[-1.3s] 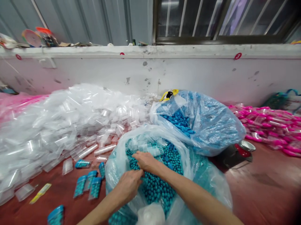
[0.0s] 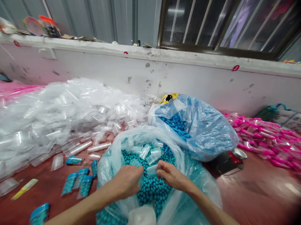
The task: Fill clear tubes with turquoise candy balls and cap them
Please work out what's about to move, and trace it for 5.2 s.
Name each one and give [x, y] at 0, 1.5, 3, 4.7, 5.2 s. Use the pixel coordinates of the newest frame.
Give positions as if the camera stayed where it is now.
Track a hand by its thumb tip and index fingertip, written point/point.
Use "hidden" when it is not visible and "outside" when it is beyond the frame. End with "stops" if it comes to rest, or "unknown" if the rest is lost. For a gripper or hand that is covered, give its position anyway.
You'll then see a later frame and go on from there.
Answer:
clear plastic tube: [135, 165] [154, 175] [152, 179] [149, 177] [149, 181]
blue tube cap: hidden [171, 154] [156, 172] [151, 171] [149, 170]
left hand: [134, 180]/[140, 174] [162, 170]/[164, 169] [156, 177]/[155, 170] [153, 176]/[152, 164] [153, 174]/[153, 167]
right hand: [160, 173]/[160, 175] [172, 161]/[168, 157] [162, 173]/[165, 180] [155, 177]/[152, 164] [145, 192]/[147, 165]

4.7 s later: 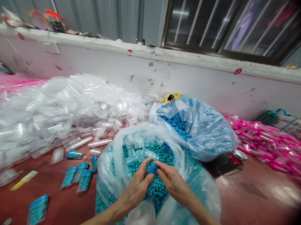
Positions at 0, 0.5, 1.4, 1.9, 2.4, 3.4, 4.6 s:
clear plastic tube: [150, 173] [150, 177] [152, 179] [150, 181] [136, 174] [87, 159] [87, 159]
blue tube cap: [152, 167] [150, 166] [150, 169] [149, 171] [139, 165] [84, 155] [84, 155]
left hand: [154, 173]/[152, 161] [153, 170]/[154, 164] [156, 171]/[155, 167] [156, 170]/[154, 169] [140, 164]/[142, 161] [144, 160]/[148, 162] [147, 181]/[155, 163]
right hand: [156, 173]/[152, 161] [145, 188]/[148, 162] [147, 192]/[149, 164] [145, 193]/[147, 166] [155, 184]/[152, 168] [158, 163]/[155, 163] [162, 166]/[157, 169]

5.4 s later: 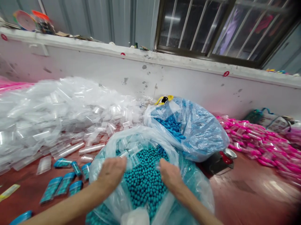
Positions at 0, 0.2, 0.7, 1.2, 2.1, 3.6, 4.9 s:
clear plastic tube: hidden hidden [141, 166] [141, 168] [141, 173] [142, 175] [146, 180]
blue tube cap: hidden hidden hidden [160, 146] [157, 161] [146, 167] [150, 172]
left hand: [121, 169]/[123, 169] [127, 158]/[127, 145] [143, 165]/[145, 163] [162, 163]/[160, 166] [147, 168]/[148, 169] [147, 172]/[147, 164] [151, 174]/[150, 164]
right hand: [162, 170]/[160, 174] [148, 169]/[152, 163] [142, 185]/[139, 176] [163, 154]/[159, 151] [160, 163]/[156, 153] [148, 168]/[148, 170] [156, 173]/[155, 183]

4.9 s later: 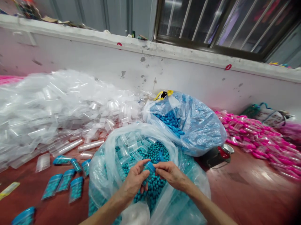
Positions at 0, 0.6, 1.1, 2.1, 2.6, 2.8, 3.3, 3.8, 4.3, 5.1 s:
clear plastic tube: [146, 175] [144, 176] [148, 176] [82, 182] [36, 186] stops
blue tube cap: [150, 167] [148, 168] [146, 164] [85, 171] [42, 176] stops
clear plastic tube: hidden hidden hidden [134, 165] [139, 162] [141, 161] [143, 162] [147, 163] [150, 163] [154, 159]
blue tube cap: hidden hidden hidden [160, 154] [156, 156] [154, 157] [148, 159] [160, 159] [160, 155] [163, 155]
left hand: [151, 170]/[150, 160] [150, 168]/[149, 164] [151, 168]/[149, 157] [91, 159]/[93, 149] [140, 167]/[143, 167] [140, 165]/[141, 165] [145, 157]/[144, 157] [151, 166]/[153, 165] [155, 160]/[155, 160] [157, 155]/[158, 158]
right hand: [156, 169]/[155, 178] [156, 171]/[152, 167] [145, 195]/[148, 157] [163, 165]/[159, 166] [162, 164]/[159, 168] [161, 162]/[159, 164] [151, 161]/[147, 161] [165, 163]/[161, 163] [163, 158]/[158, 154] [165, 158]/[162, 153]

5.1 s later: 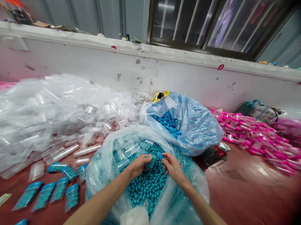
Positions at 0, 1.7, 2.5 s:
clear plastic tube: [151, 161] [148, 172] hidden
blue tube cap: [160, 156] [148, 164] hidden
left hand: [154, 157]/[155, 160] [152, 167]/[151, 156] [85, 165]/[81, 151]
right hand: [162, 159]/[159, 155] [144, 185]/[147, 154] [163, 160]/[159, 149]

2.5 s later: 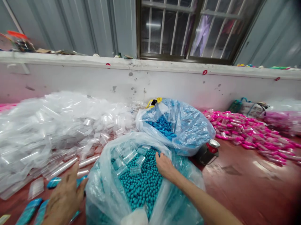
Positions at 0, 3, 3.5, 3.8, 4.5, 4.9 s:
handful of blue caps: hidden [149, 125] [140, 153] [150, 143] [147, 156] [150, 156]
left hand: [86, 174]/[82, 160] [147, 125]/[146, 125] [136, 156]/[137, 155] [152, 145]/[153, 141] [134, 153]/[140, 149] [123, 165]/[128, 164]
right hand: [160, 163]/[156, 153] [155, 122]/[153, 125] [145, 149]/[143, 149] [152, 142]/[150, 138] [156, 156]/[151, 146] [148, 176]/[146, 180]

